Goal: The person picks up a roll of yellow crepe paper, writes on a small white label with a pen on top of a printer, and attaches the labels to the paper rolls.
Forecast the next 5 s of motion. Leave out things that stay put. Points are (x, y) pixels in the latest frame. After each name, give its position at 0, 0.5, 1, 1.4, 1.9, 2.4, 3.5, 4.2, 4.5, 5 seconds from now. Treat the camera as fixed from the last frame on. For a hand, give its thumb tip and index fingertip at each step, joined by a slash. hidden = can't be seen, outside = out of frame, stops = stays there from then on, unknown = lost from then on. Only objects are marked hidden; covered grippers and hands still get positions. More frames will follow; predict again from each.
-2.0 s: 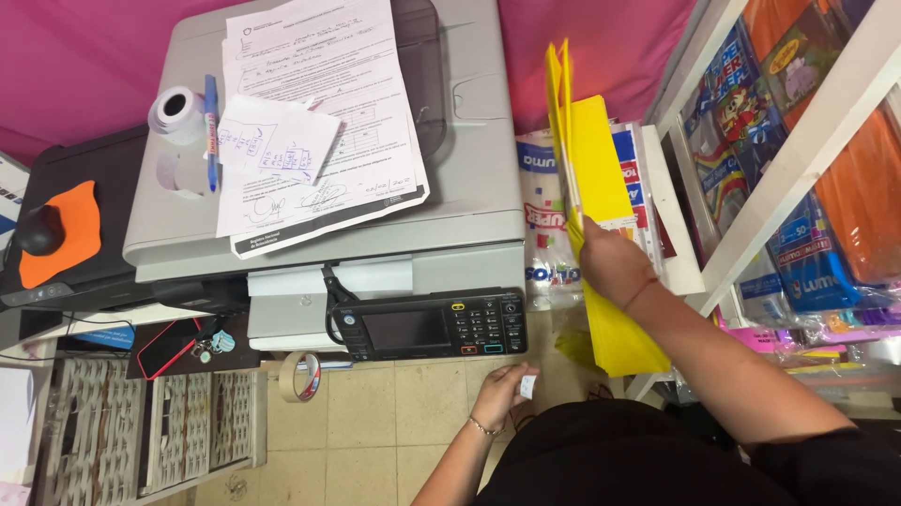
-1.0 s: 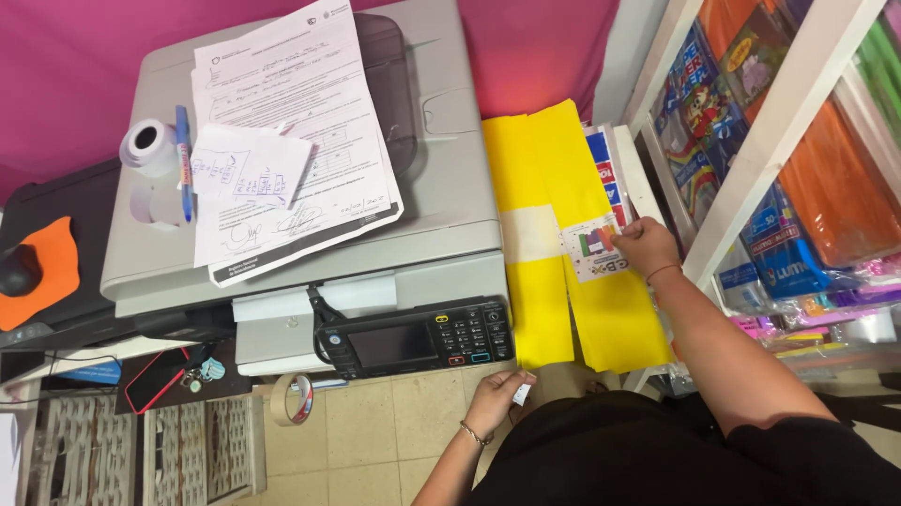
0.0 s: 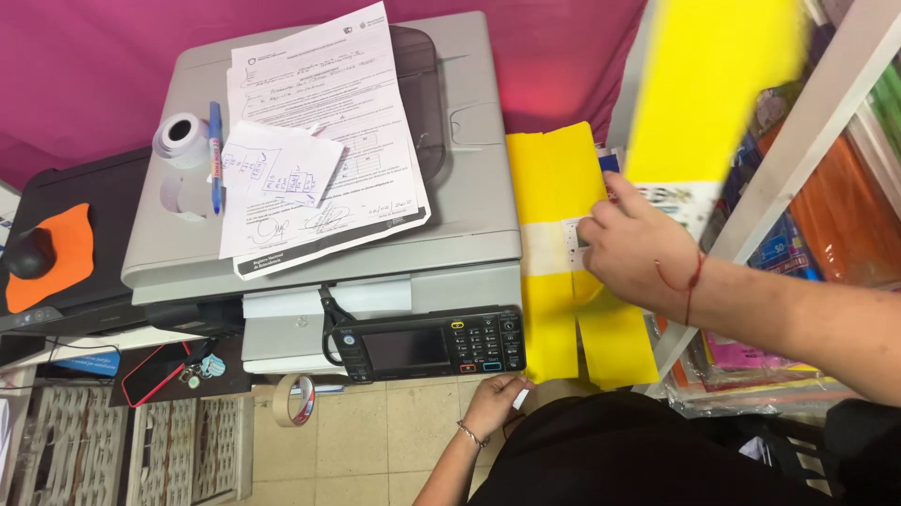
white label strip: (521, 398) (510, 426) (513, 422) (558, 369) (556, 289) (564, 295) (545, 300) (555, 263) (587, 306) (569, 327)
yellow crepe paper pack: (679, 190) (543, 242) (541, 231) (561, 240) (634, 293) (668, 323) (673, 341) (649, 311) (587, 220) (550, 227)
left hand: (522, 377)/(534, 384) (514, 404)/(523, 413) (518, 401)/(525, 413) (560, 394)/(567, 380) (627, 333)/(574, 284) (616, 334)/(571, 286) (593, 340)/(550, 290) (614, 304)/(566, 256) (628, 347)/(611, 309) (596, 366)/(589, 330)
right hand: (597, 257)/(602, 257) (517, 238)/(511, 218) (537, 187)/(561, 179) (579, 194)/(586, 192) (680, 234)/(665, 210) (763, 242)/(766, 217) (789, 250)/(795, 239) (630, 329)/(616, 305) (586, 227)/(586, 202) (581, 219)/(596, 192)

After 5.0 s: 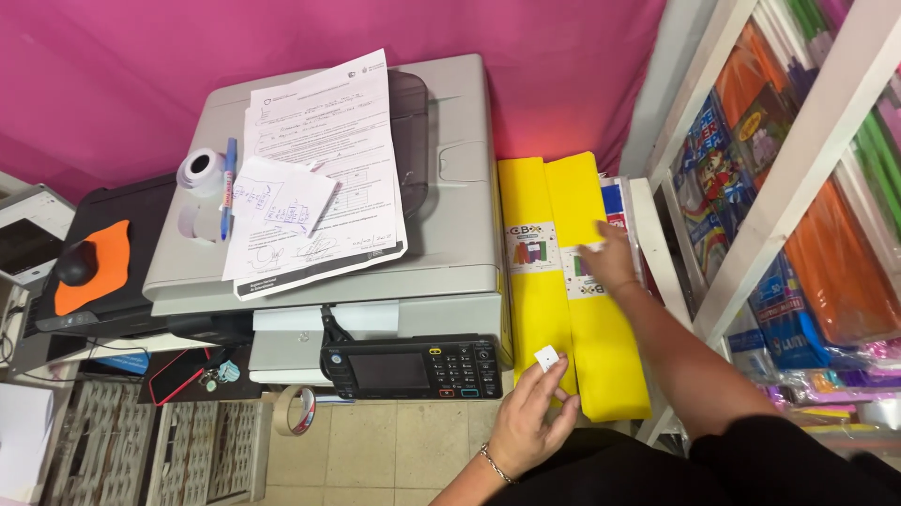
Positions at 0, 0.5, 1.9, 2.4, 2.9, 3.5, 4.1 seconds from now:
white label strip: (546, 358) (580, 363) (582, 352) (553, 363) (531, 371) (569, 347) (582, 354)
stack of yellow crepe paper: (590, 270) (590, 267) (696, 230) (602, 264) stops
left hand: (573, 399)/(564, 363) (598, 413)/(596, 372) (584, 391)/(591, 357) (565, 399)/(564, 370) (545, 407)/(541, 375) (564, 359)/(567, 335) (581, 361)/(568, 329)
right hand: (578, 248)/(595, 221) (589, 262)/(599, 268) (634, 250)/(642, 243) (599, 265)/(588, 253) (574, 277)/(571, 266) (600, 356)/(602, 341) (598, 357)/(595, 348)

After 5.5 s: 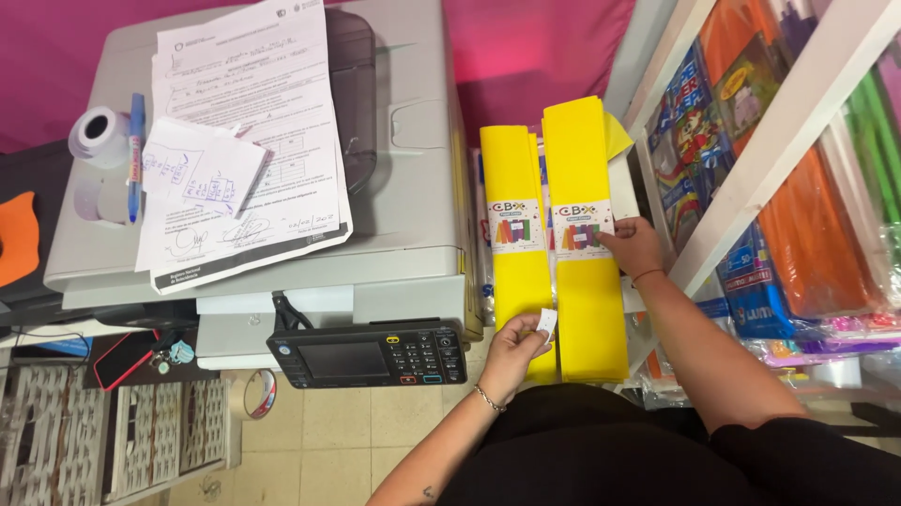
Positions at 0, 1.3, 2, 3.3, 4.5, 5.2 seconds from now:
white label strip: (546, 323) (533, 322) (545, 317) (554, 337) (554, 347) (545, 341)
yellow crepe paper pack: (581, 231) (522, 239) (522, 239) (522, 239) (522, 239) hidden
yellow crepe paper pack: hidden (587, 234) (587, 234) (587, 234) (586, 235) (521, 236)
left hand: (544, 332)/(543, 318) (534, 332)/(529, 322) (550, 331)/(543, 319) (547, 344)/(547, 334) (546, 355)/(546, 343) (538, 353)/(538, 341)
right hand: (595, 235)/(615, 227) (550, 265)/(544, 249) (554, 327)/(548, 318) (578, 244)/(585, 240) (615, 231)/(623, 229) (548, 247)/(555, 224)

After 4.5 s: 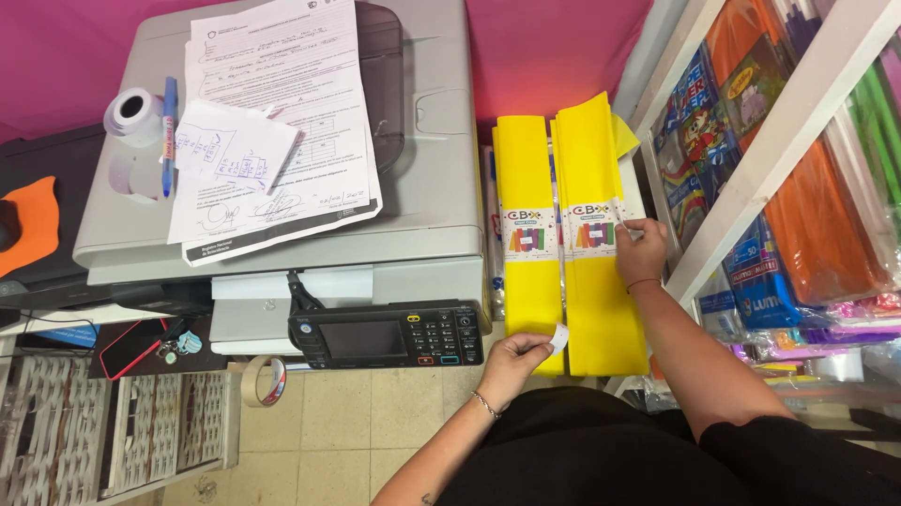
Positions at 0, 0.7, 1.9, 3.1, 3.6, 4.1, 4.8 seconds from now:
white label strip: (559, 339) (549, 333) (545, 313) (557, 329) (564, 335) (553, 326) (550, 325)
yellow crepe paper pack: (590, 231) (527, 233) (527, 241) (527, 241) (527, 241) hidden hidden
yellow crepe paper pack: hidden (596, 232) (596, 232) (596, 232) (588, 233) (530, 231) (524, 238)
left hand: (550, 347)/(551, 335) (543, 345)/(542, 334) (547, 330)/(535, 311) (547, 345)/(543, 335) (553, 348)/(547, 340) (543, 344)/(538, 336) (542, 323)/(533, 313)
right hand: (617, 229)/(625, 227) (553, 244)/(559, 222) (558, 328)/(551, 322) (589, 249)/(594, 246) (610, 231)/(621, 234) (554, 232)/(565, 226) (560, 330)/(552, 318)

